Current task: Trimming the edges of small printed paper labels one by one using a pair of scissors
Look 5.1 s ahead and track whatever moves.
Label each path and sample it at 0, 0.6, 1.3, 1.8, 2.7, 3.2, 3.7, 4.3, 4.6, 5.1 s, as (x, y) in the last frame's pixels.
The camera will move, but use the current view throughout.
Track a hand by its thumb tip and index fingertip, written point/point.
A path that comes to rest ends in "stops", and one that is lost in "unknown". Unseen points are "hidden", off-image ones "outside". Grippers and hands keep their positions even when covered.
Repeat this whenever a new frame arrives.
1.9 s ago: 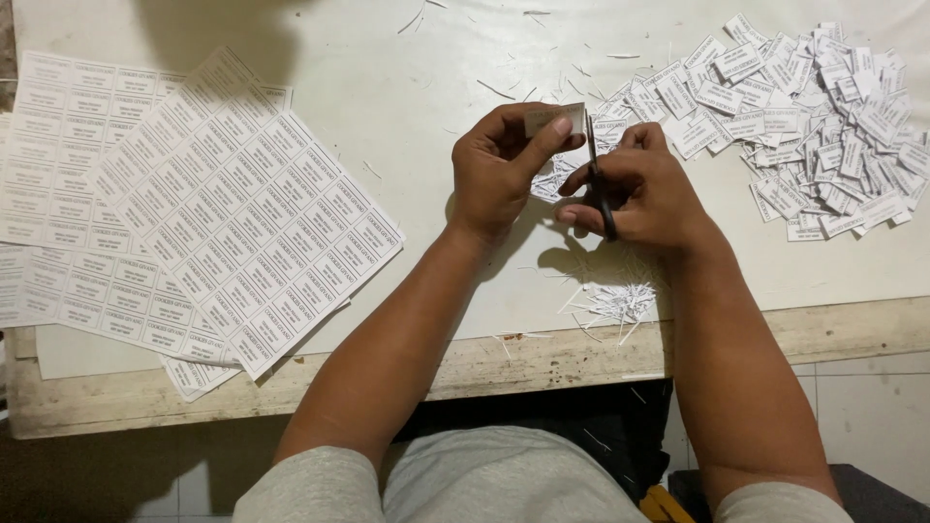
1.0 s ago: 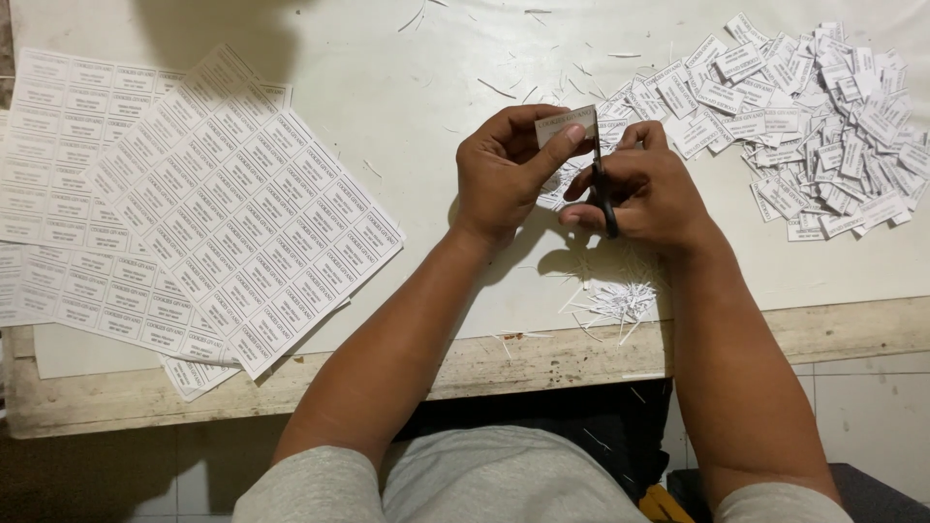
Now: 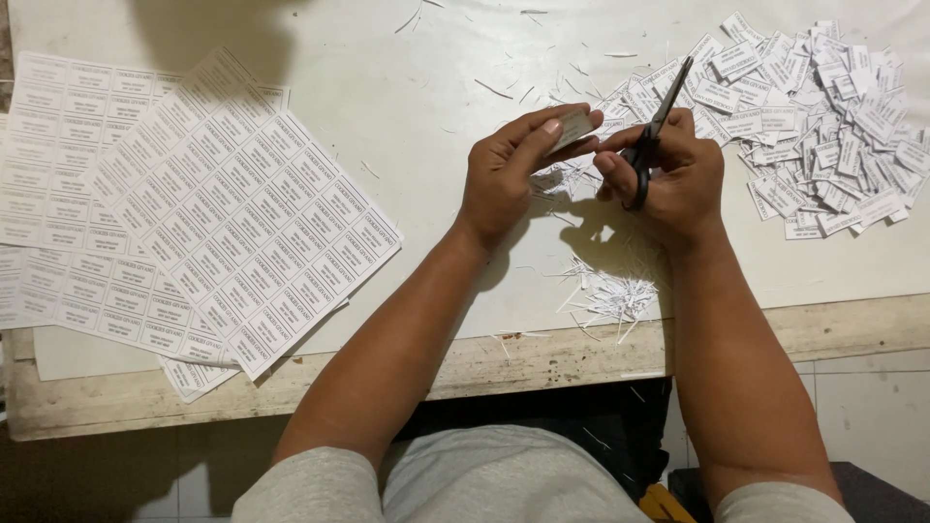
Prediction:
black-handled scissors: (655, 128) (664, 126) (658, 134) (603, 175) (606, 176) (605, 173) (603, 170) (681, 126) (717, 115) (815, 89)
small printed paper label: (568, 129) (589, 136) (583, 124) (578, 122) (582, 125) (581, 123) (579, 122) (598, 140) (646, 134) hidden
left hand: (560, 123)/(584, 106) (581, 133)/(604, 112) (583, 146)/(579, 146) (582, 141)/(576, 151) (585, 146)/(577, 155) (585, 141)/(577, 151) (583, 141)/(575, 151) (599, 157)/(589, 159) (584, 143)/(586, 139) (480, 84)/(480, 66)
right hand: (593, 158)/(600, 151) (596, 156)/(602, 146) (594, 187)/(603, 161) (570, 232)/(591, 209) (565, 230)/(592, 212) (566, 225)/(591, 211) (564, 223)/(596, 214) (620, 158)/(620, 141) (653, 124)/(660, 138) (778, 64)/(799, 65)

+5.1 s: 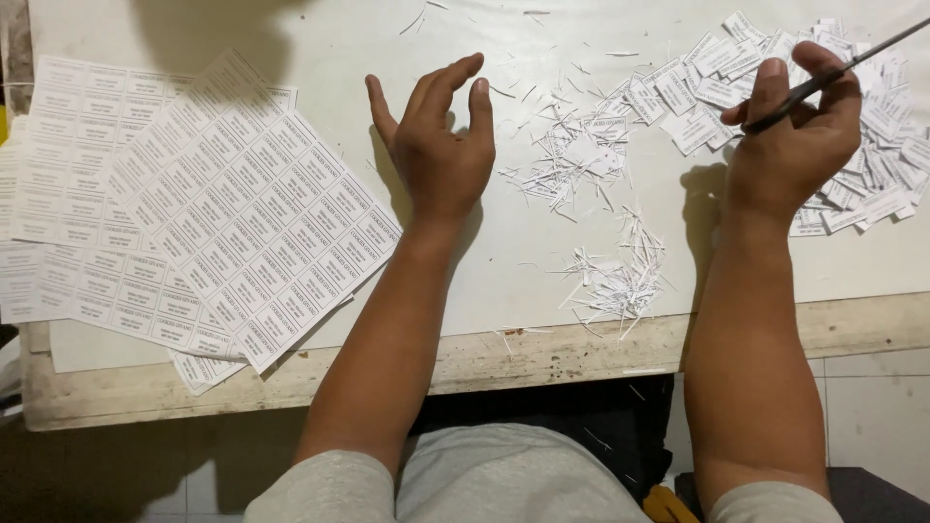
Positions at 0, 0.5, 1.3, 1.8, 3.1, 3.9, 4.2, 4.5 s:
black-handled scissors: (814, 86) (707, 98) (660, 119) (649, 125) (651, 137) (629, 149) (603, 158) (600, 158)
small printed paper label: (584, 153) hidden hidden (586, 156) (600, 141) (587, 140) (562, 111) (552, 93)
left hand: (481, 84)/(480, 65) (601, 193)/(602, 159) (580, 147)/(575, 159) (589, 145)/(585, 131) (591, 159)/(592, 141) (581, 150)/(580, 138) (560, 119)/(561, 106) (555, 113)/(551, 89)
right hand: (777, 62)/(797, 61) (660, 101)/(662, 101) (616, 141)/(622, 130) (601, 150)/(611, 144) (602, 153)/(616, 145) (583, 169)/(597, 159) (569, 184)/(580, 173) (569, 186)/(578, 173)

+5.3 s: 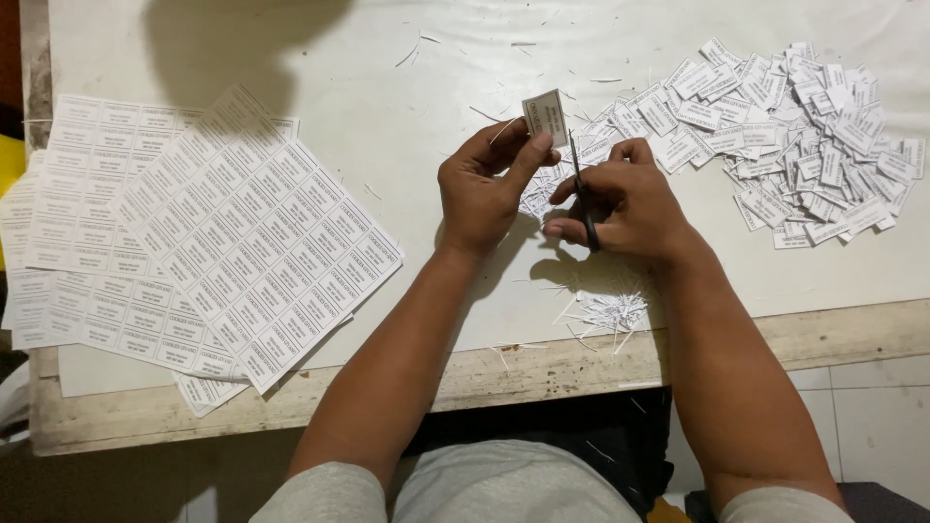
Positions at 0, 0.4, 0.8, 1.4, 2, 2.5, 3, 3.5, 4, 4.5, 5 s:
black-handled scissors: (581, 190) (585, 188) (585, 187) (587, 189) (590, 185) (591, 184) (595, 181) (602, 171) (644, 149) (633, 150) (585, 194)
small printed paper label: (545, 119) (560, 128) (559, 128) (562, 130) (563, 131) (565, 137) (574, 144) (583, 154) (569, 150) (551, 150) (538, 151)
left hand: (552, 142)/(540, 122) (565, 151)/(553, 130) (564, 149)/(553, 127) (567, 150)/(554, 130) (568, 152)/(555, 127) (573, 157)/(559, 131) (570, 165)/(560, 141) (579, 174)/(571, 144) (574, 164)/(565, 148) (570, 160)/(566, 155) (557, 157)/(567, 156)
right hand: (550, 232)/(560, 202) (553, 232)/(564, 204) (556, 235)/(566, 208) (554, 238)/(568, 213) (557, 232)/(569, 208) (560, 228)/(572, 208) (557, 227)/(580, 210) (563, 215)/(592, 208) (585, 180)/(591, 172) (578, 192)/(588, 170) (564, 239)/(576, 211)

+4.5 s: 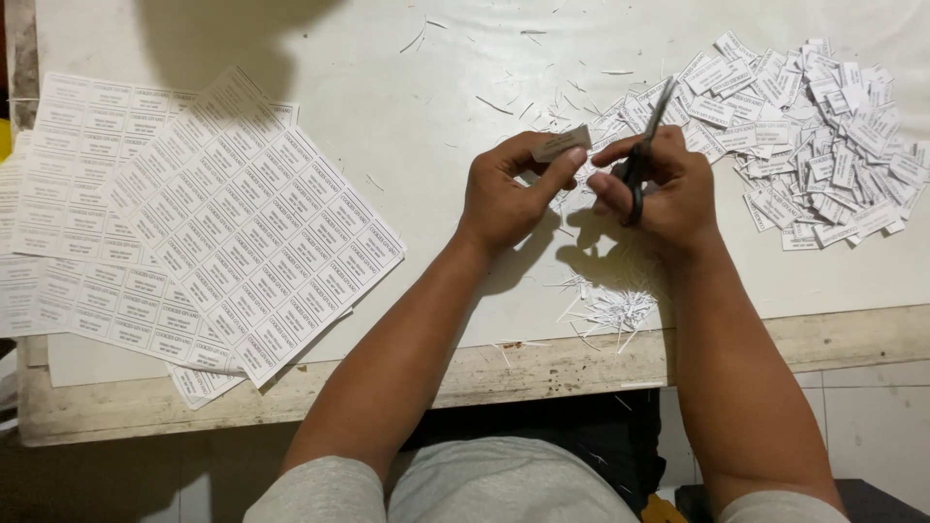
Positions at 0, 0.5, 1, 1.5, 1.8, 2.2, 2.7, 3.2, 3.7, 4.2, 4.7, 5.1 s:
black-handled scissors: (645, 145) (593, 189) (594, 192) (592, 192) (594, 189) (596, 186) (609, 173) (621, 161) (621, 163) (590, 191) stops
small printed paper label: (561, 144) (548, 144) (550, 145) (553, 148) (555, 145) (558, 149) (565, 140) (582, 134) (573, 127) (568, 125) (570, 126) (574, 134)
left hand: (581, 155)/(576, 149) (567, 151)/(577, 150) (569, 151)/(575, 162) (570, 154)/(577, 164) (565, 151)/(573, 160) (567, 155)/(576, 163) (549, 136)/(579, 144) (572, 147)/(566, 132) (573, 148)/(571, 140) (575, 148)/(565, 147) (575, 148)/(566, 147) (578, 153)/(572, 155)
right hand: (586, 188)/(597, 165) (570, 235)/(583, 206) (572, 245)/(581, 215) (568, 239)/(585, 218) (569, 237)/(586, 218) (570, 233)/(593, 220) (574, 213)/(588, 196) (579, 192)/(590, 182) (579, 197)/(590, 179) (557, 241)/(569, 207) (563, 230)/(579, 204) (561, 230)/(575, 206)

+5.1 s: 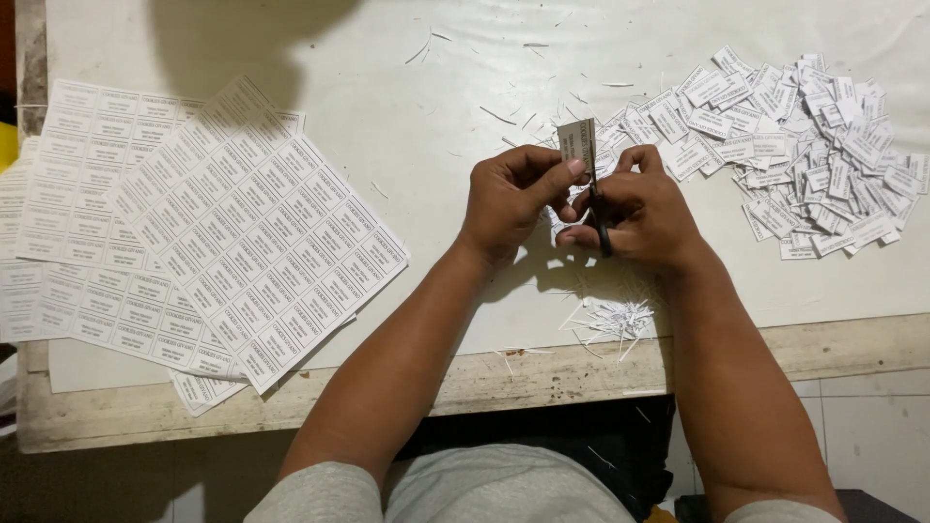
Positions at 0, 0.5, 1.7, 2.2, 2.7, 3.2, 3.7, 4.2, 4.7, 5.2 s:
small printed paper label: (577, 145) (577, 150) (566, 153) (572, 154) (572, 153) (560, 151) (552, 154) (544, 142) (544, 144) (551, 140)
left hand: (581, 163)/(574, 166) (580, 163)/(577, 164) (576, 157)/(570, 147) (581, 162)/(570, 155) (582, 158)/(571, 154) (570, 155)/(567, 152) (565, 156)/(560, 144) (563, 151)/(556, 132) (567, 157)/(561, 140) (565, 153)/(559, 140)

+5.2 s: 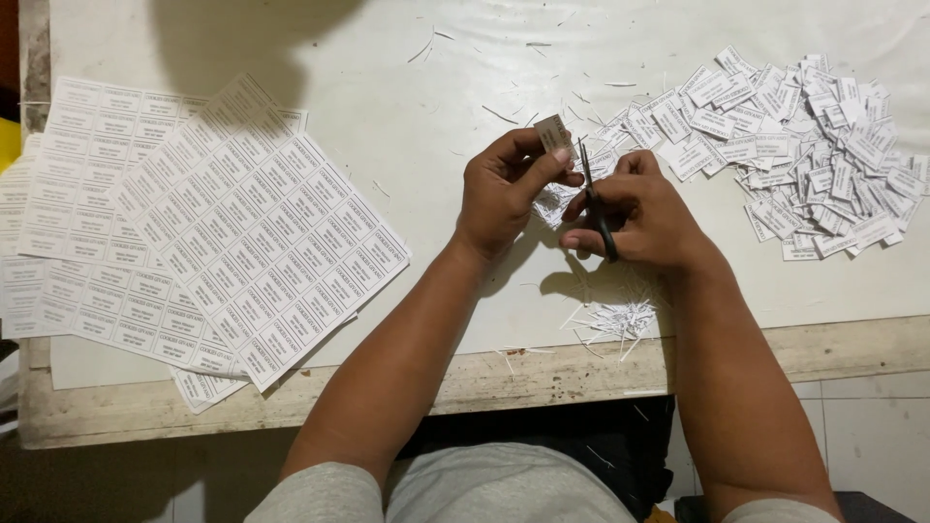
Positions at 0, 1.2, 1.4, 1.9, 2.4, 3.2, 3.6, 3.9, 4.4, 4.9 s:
black-handled scissors: (591, 199) (592, 199) (611, 180) (705, 138) (803, 112) (653, 140) (639, 145) (645, 145) (639, 154) (648, 153)
small printed paper label: (554, 139) (564, 140) (561, 136) (641, 146) hidden hidden hidden hidden hidden hidden
small printed paper label: hidden hidden hidden hidden (621, 186) (621, 186) (621, 186) (605, 175) (595, 193) (615, 181)
left hand: (568, 153)/(562, 139) (580, 157)/(568, 141) (578, 153)/(563, 138) (603, 181)/(590, 143) (538, 136)/(540, 122) (559, 167)/(565, 164) (569, 168)/(572, 128) (571, 172)/(574, 159) (572, 168)/(576, 159) (582, 180)/(580, 175)
right hand: (567, 243)/(575, 218) (567, 247)/(582, 227) (576, 220)/(588, 206) (634, 149)/(646, 162) (751, 98)/(756, 102) (618, 158)/(623, 151) (608, 166)/(618, 147) (608, 161)/(615, 150) (604, 173)/(612, 161) (607, 172)/(618, 159)

